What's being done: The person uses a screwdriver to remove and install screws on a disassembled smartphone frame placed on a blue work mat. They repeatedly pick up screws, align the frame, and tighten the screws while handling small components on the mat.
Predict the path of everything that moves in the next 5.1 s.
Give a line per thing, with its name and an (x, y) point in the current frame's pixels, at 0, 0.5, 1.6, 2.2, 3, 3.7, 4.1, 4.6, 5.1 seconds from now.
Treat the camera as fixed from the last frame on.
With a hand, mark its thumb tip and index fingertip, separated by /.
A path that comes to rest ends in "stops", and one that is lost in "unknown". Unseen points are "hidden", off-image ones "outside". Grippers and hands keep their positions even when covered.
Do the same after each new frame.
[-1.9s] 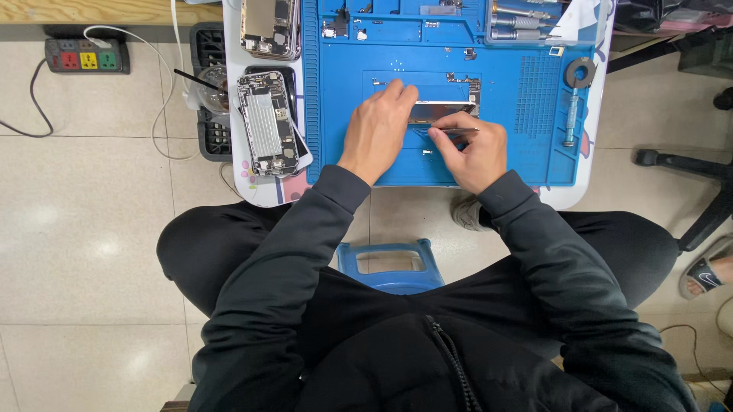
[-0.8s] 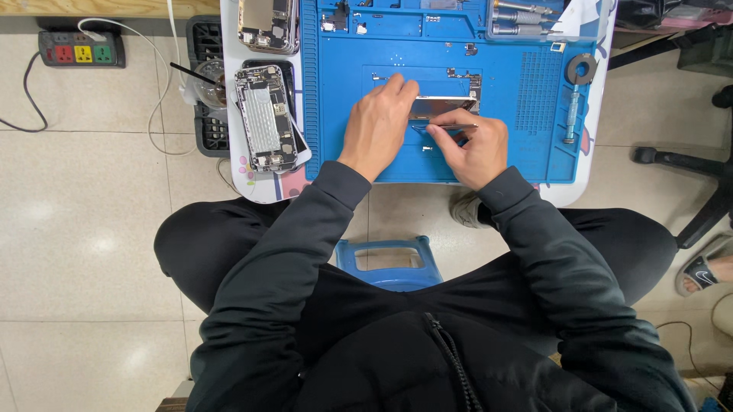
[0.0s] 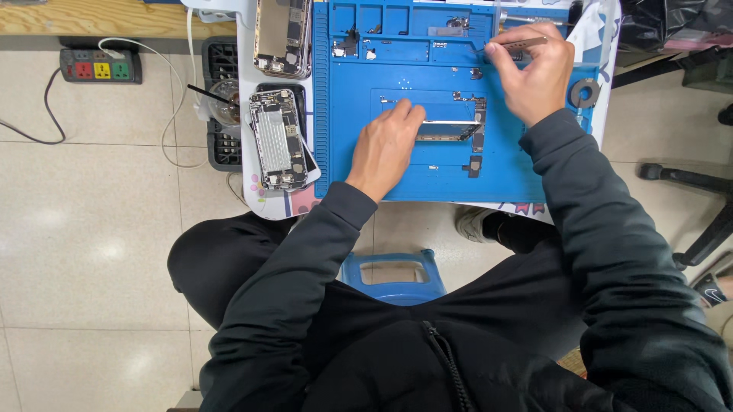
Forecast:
metal tweezers: (512, 44) (504, 47) (498, 46) (499, 46) (499, 46) (513, 46) (525, 144) (463, 160) (460, 156)
right hand: (490, 42)/(494, 39) (483, 44)/(490, 40) (480, 45)/(488, 41) (481, 43)/(490, 40) (480, 43)/(488, 40) (488, 43)/(495, 39) (495, 135)/(496, 134) (444, 159)/(443, 155) (440, 154)/(442, 153)

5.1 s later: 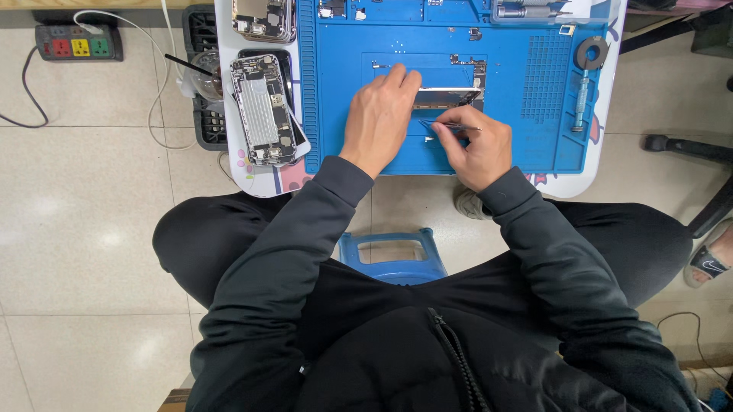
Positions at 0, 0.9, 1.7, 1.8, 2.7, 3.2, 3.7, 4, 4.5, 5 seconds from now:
metal tweezers: (457, 125) (462, 124) outside outside outside stops
left hand: (397, 92)/(407, 95) (396, 93)/(407, 94) (381, 104)/(398, 109) (383, 107)/(400, 111) stops
right hand: (436, 124)/(438, 122) (439, 123)/(441, 124) outside outside outside/(481, 0) stops

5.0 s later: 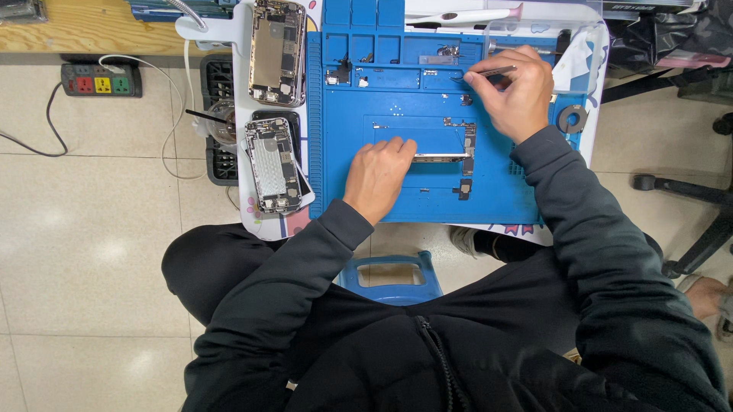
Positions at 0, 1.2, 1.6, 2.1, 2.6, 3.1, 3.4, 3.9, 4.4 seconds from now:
metal tweezers: (488, 72) (493, 70) (493, 71) (493, 70) (492, 71) (492, 71) (490, 70) (525, 62) (538, 141)
left hand: (384, 160)/(402, 163) (383, 160)/(402, 164) (384, 160)/(402, 163) (385, 158)/(402, 163) (384, 160)/(402, 163) (385, 160)/(403, 162) (385, 159)/(403, 161) (384, 158)/(402, 161) (401, 155)/(410, 150)
right hand: (467, 70)/(472, 74) (474, 68)/(477, 71) (473, 69)/(477, 71) (473, 69)/(478, 71) (472, 69)/(478, 72) (472, 69)/(476, 71) (471, 69)/(475, 71) (500, 57)/(505, 56) (530, 136)/(530, 126)

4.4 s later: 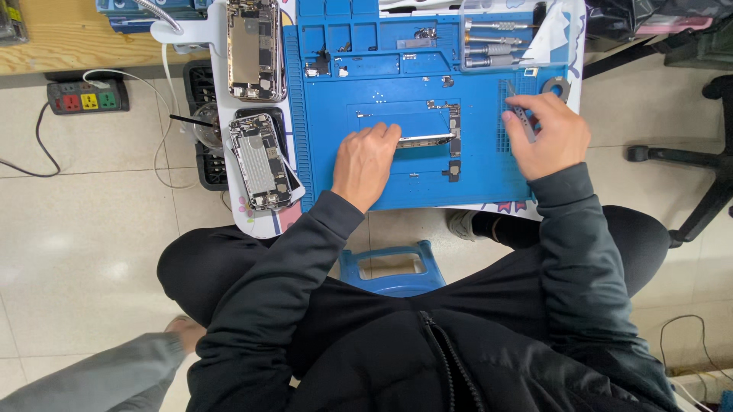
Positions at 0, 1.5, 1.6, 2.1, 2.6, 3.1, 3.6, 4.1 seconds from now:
metal smartphone rear frame: (411, 143) (425, 135) (430, 132) (404, 136) (405, 138) (418, 142) (413, 142) (409, 141)
left hand: (386, 143)/(394, 137) (405, 144)/(381, 105) (411, 155)/(381, 110) (406, 147)/(403, 148) (386, 146)/(392, 142) (398, 135)/(409, 137) (393, 134)/(409, 135) (379, 136)/(394, 137)
right hand: (511, 111)/(510, 101) (463, 146)/(459, 140) (464, 152)/(460, 143) (429, 162)/(429, 153) (585, 112)/(584, 121) (539, 123)/(560, 129) (561, 123)/(564, 135) (546, 129)/(559, 135)

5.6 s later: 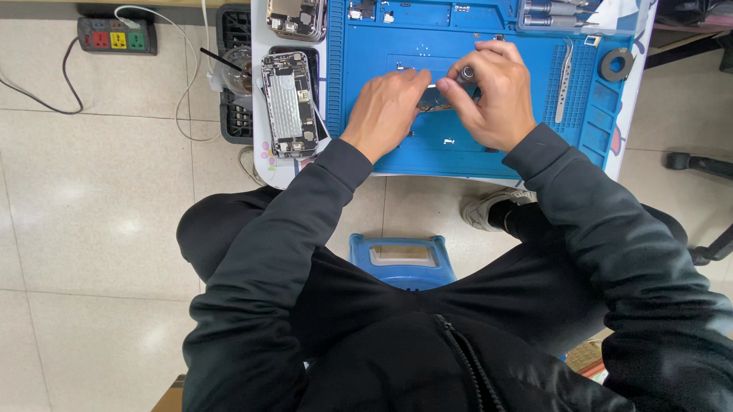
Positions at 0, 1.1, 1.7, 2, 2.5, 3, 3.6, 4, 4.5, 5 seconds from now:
silver precision screwdriver: (464, 77) (452, 79) (453, 80) (452, 80) (451, 80) (424, 76) (420, 74) (416, 74) (427, 81) (421, 73)
left hand: (407, 102)/(416, 93) (405, 98)/(418, 92) (406, 98)/(417, 93) (407, 104)/(421, 89) (408, 106)/(422, 88) (398, 98)/(411, 103) (401, 97)/(416, 89) (402, 96)/(407, 99) (401, 100)/(411, 96) (397, 98)/(403, 102)
right hand: (440, 80)/(449, 81) (434, 78)/(445, 81) (434, 78)/(444, 82) (433, 77)/(445, 82) (433, 78)/(444, 84) (427, 67)/(449, 81) (437, 69)/(425, 61) (423, 73)/(420, 61) (440, 77)/(431, 68) (422, 72)/(426, 61)

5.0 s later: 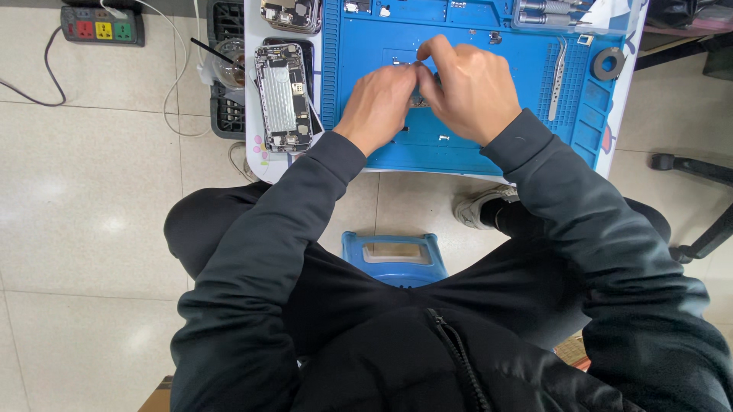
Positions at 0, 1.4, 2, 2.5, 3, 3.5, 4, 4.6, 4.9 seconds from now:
silver precision screwdriver: (420, 66) (426, 73) stops
left hand: (393, 93)/(400, 97) (394, 95)/(408, 91) (394, 95)/(412, 86) (404, 96)/(422, 72) (398, 95)/(411, 87) (403, 97)/(423, 72) (406, 95)/(410, 91) stops
right hand: (419, 66)/(424, 55) (426, 74)/(428, 68) (422, 81)/(429, 69) (436, 80)/(425, 70) (421, 82)/(426, 73) (434, 81)/(426, 75) (434, 78)/(423, 69) (425, 73)/(427, 67) (420, 75)/(424, 69)

